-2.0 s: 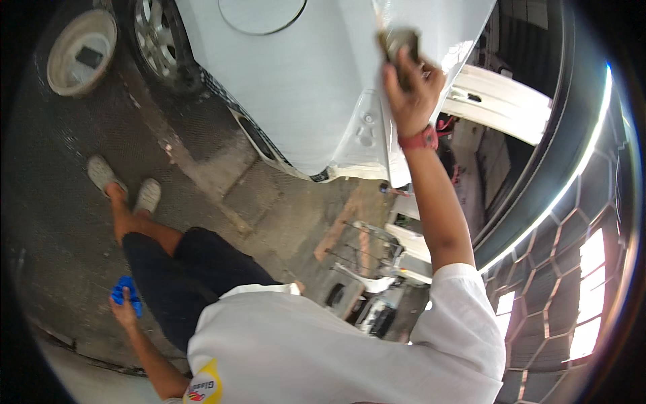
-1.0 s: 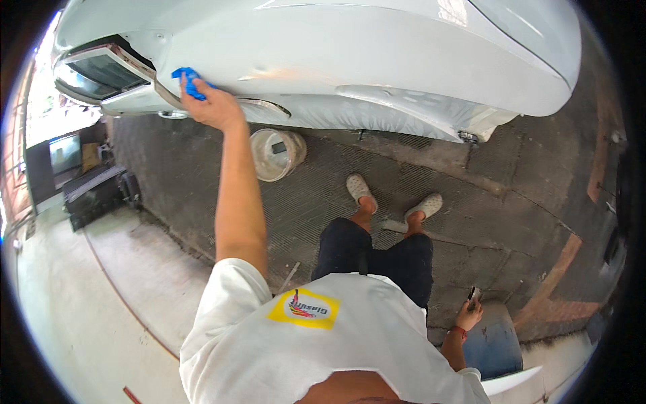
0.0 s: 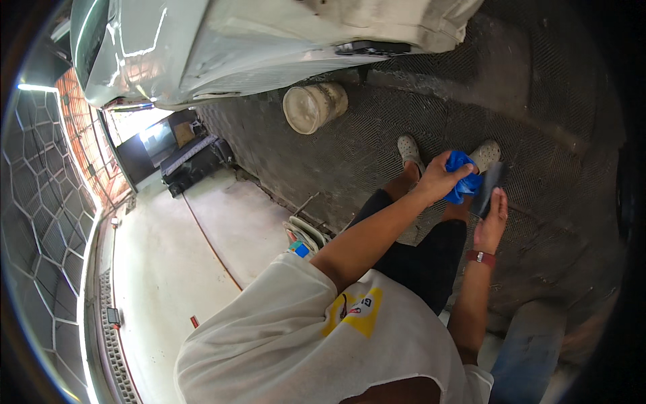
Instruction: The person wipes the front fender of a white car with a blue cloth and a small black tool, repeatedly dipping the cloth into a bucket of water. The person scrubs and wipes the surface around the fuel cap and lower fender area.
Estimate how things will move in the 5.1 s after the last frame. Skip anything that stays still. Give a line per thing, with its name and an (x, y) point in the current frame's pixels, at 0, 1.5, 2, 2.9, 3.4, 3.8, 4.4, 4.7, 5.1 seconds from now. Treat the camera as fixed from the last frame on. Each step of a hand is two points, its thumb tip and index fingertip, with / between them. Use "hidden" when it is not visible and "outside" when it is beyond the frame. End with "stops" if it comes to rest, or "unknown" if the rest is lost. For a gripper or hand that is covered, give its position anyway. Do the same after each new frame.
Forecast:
blue cloth: (462, 177) (384, 191) (376, 204) (383, 178) (181, 76) (136, 39) (115, 62) (114, 66) (114, 67)
black sanding block with sandpaper: (491, 189) (424, 177) (389, 167) (341, 140) (179, 114) (195, 87) (172, 61) (182, 85) (185, 88)
left hand: (471, 166)/(463, 160) (391, 177)/(397, 175) (383, 189)/(391, 186) (325, 133)/(362, 121) (167, 118)/(178, 94) (184, 86)/(203, 86) (169, 49)/(172, 75) (173, 77)/(186, 88) (175, 84)/(188, 94)
right hand: (498, 191)/(497, 185) (431, 177)/(430, 171) (392, 183)/(398, 169) (409, 132)/(400, 101) (162, 76)/(155, 31) (158, 46)/(140, 50) (123, 70)/(111, 71) (121, 74)/(109, 74) (121, 74)/(110, 77)

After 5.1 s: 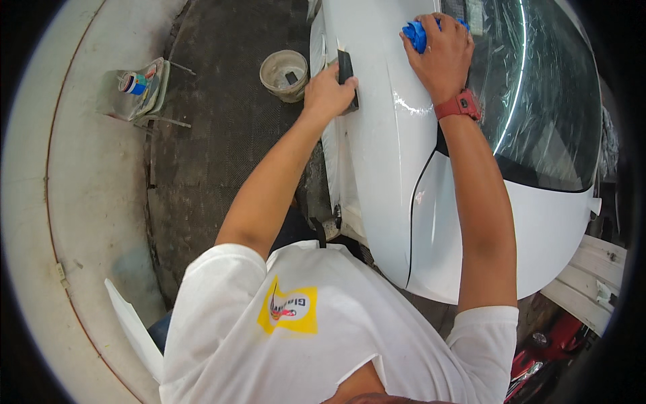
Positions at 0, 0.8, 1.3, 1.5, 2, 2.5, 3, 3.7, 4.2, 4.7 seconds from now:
black sanding block with sandpaper: (346, 80) (344, 67) (353, 69) (350, 63) (342, 58) (371, 95) (360, 98) (366, 122) (366, 143) (355, 107)
left hand: (355, 81)/(338, 67) (357, 70)/(341, 59) (364, 76)/(349, 59) (359, 67)/(344, 53) (356, 62)/(339, 49) (377, 103)/(358, 77) (371, 108)/(353, 86) (374, 133)/(359, 102) (372, 148)/(356, 117) (364, 113)/(349, 96)

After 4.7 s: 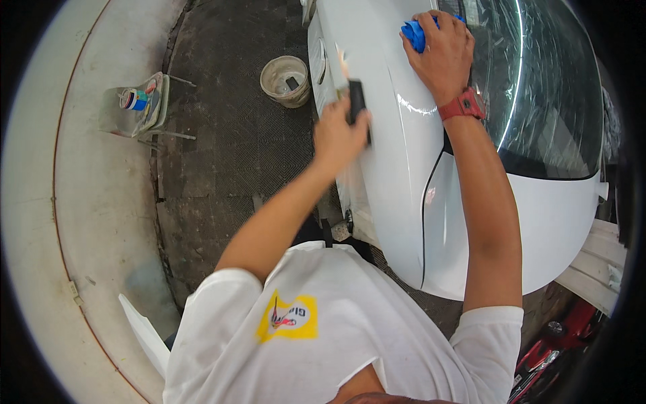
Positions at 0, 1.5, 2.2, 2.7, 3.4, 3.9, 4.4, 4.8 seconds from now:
blue cloth: (420, 32) (421, 36) (415, 41) (371, 49) (419, 29) stops
black sanding block with sandpaper: (357, 111) (376, 99) (351, 52) (388, 110) (354, 85) (370, 111) (388, 134) (387, 138)
left hand: (367, 117)/(350, 101) (379, 100)/(366, 69) (365, 61)/(348, 42) (389, 115)/(375, 80) (367, 96)/(351, 78) (380, 124)/(364, 89) (389, 147)/(381, 107) (391, 148)/(380, 109)
right hand: (409, 33)/(414, 18) (410, 36)/(418, 21) (411, 46)/(403, 33) (365, 45)/(378, 45) (401, 36)/(407, 23) (404, 35)/(409, 22) (408, 38)/(413, 25) (406, 35)/(410, 21)

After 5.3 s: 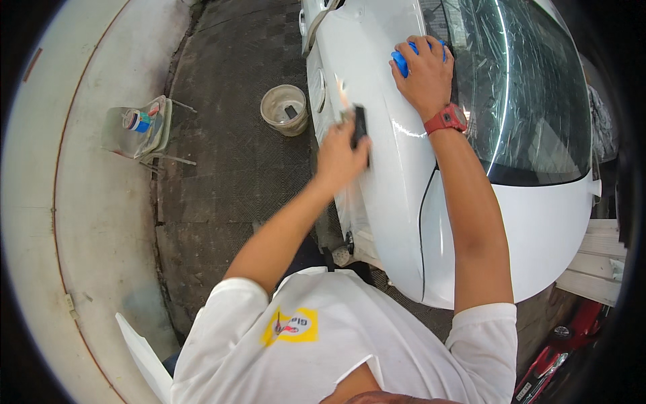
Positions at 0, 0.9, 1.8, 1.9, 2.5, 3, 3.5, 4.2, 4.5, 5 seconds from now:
black sanding block with sandpaper: (359, 133) (347, 113) (362, 103) (342, 83) (366, 104) (374, 145) (358, 134) (367, 157) (351, 116) (377, 142)
left hand: (364, 143)/(346, 114) (361, 123)/(346, 100) (363, 102)/(351, 78) (347, 85)/(333, 70) (371, 115)/(358, 89) (377, 150)/(363, 118) (364, 141)/(348, 116) (372, 162)/(357, 129) (360, 127)/(344, 105) (381, 153)/(372, 116)

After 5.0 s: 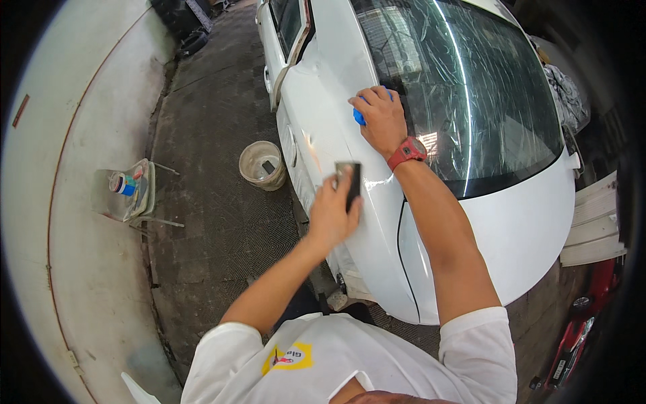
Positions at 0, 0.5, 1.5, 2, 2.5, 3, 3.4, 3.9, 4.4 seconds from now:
blue cloth: (364, 110) (324, 144) (364, 100) (368, 102) (356, 99) stops
black sanding block with sandpaper: (349, 186) (351, 190) (308, 138) (319, 146) (330, 171) (351, 203) (341, 198) (338, 211) (321, 187)
left hand: (354, 196)/(341, 162) (353, 190)/(340, 163) (319, 145)/(303, 125) (329, 156)/(312, 134) (337, 180)/(320, 159) (356, 206)/(340, 181) (348, 203)/(332, 184) (346, 211)/(327, 194) (332, 191)/(318, 177)
right hand: (363, 111)/(355, 104) (320, 138)/(329, 135) (352, 111)/(354, 99) (356, 113)/(355, 100) (345, 114)/(344, 98) (346, 108)/(342, 91) (345, 106)/(342, 90) unknown

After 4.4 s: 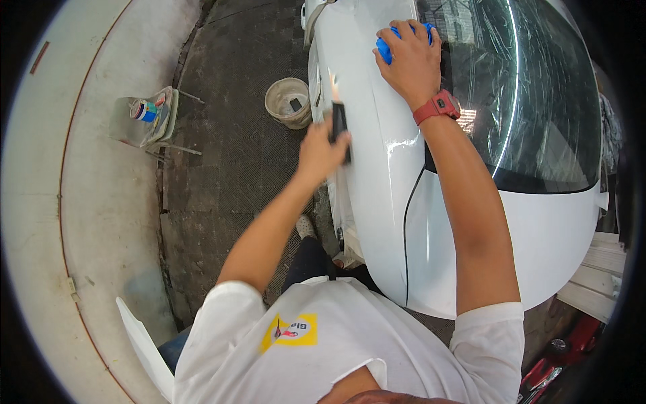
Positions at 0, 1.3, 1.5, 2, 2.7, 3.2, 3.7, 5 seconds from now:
blue cloth: (395, 43) (327, 57) (290, 73) (290, 106) (306, 128) (271, 72) outside (338, 65)
black sanding block with sandpaper: (339, 131) (191, 232) (192, 202) (185, 242) (188, 252) (188, 228) (182, 197) (352, 103)
left hand: (350, 139)/(339, 121) (192, 229)/(186, 226) (194, 203)/(188, 195) (188, 243)/(187, 237) (191, 251)/(189, 252) (189, 228)/(189, 224) (184, 198)/(183, 188) (355, 102)/(336, 77)
right hand: (381, 51)/(381, 34) (325, 63)/(322, 50) (290, 80)/(289, 65) (284, 102)/(300, 103) (301, 129)/(309, 127) (275, 61)/(279, 66) (321, 1)/outside (328, 64)/(344, 59)

